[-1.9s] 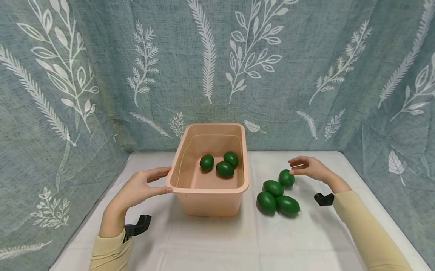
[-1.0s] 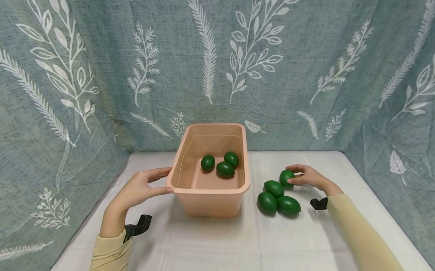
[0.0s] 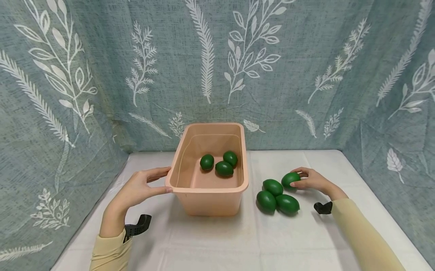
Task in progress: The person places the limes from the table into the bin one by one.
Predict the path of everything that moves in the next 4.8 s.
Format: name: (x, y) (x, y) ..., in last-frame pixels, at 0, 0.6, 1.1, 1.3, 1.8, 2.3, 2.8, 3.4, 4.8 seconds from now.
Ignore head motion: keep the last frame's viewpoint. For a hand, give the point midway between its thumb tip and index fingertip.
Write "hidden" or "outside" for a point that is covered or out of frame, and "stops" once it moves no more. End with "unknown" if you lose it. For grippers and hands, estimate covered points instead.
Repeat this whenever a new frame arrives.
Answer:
green lime: (291, 181) (293, 175) (286, 162) (282, 158) (266, 149) (248, 146) (227, 146) (224, 183) (224, 183)
right hand: (280, 177) (281, 170) (275, 159) (271, 155) (256, 147) (237, 143) (217, 143) (226, 142) (275, 178)

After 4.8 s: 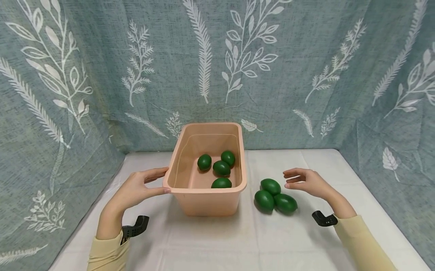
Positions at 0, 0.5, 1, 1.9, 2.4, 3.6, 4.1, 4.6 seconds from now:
green lime: (285, 203) (285, 203) (285, 203) (290, 198) (290, 189) (278, 164) (261, 154) (240, 148)
right hand: (273, 178) (276, 193) (275, 200) (280, 196) (280, 186) (269, 162) (252, 153) (232, 147)

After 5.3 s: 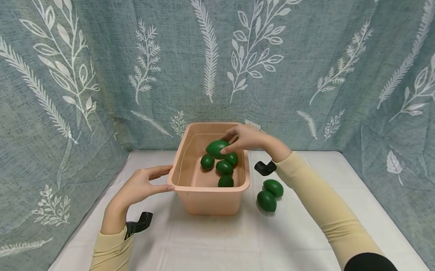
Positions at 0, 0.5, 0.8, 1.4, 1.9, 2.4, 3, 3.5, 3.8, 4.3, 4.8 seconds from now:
green lime: (218, 149) (206, 157) stops
green lime: (273, 188) (273, 188) (273, 188) (273, 188) (273, 188) (273, 188) (275, 188) (279, 181) (280, 177) (275, 166) (263, 153)
right hand: (212, 146) (227, 144) (242, 146) (260, 159) (264, 173) (263, 182) (264, 183) (268, 176) (269, 172) (263, 162) (252, 151)

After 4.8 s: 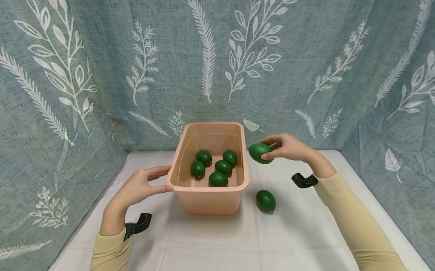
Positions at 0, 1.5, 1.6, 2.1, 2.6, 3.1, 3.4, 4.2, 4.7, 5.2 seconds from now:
green lime: (261, 153) (218, 181) stops
green lime: (266, 200) (266, 200) (266, 200) (266, 200) (266, 200) (266, 200) (266, 200) (266, 201) (270, 191) (268, 178)
right hand: (250, 150) (215, 142) (219, 142) (245, 147) (256, 166) (260, 187) (259, 195) (257, 197) (259, 189) (258, 176)

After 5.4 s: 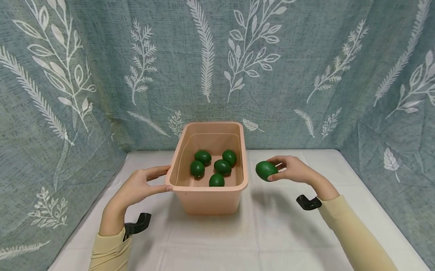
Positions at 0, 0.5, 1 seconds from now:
green lime: (266, 171) (262, 157) (252, 147)
right hand: (256, 169) (252, 156) (241, 147)

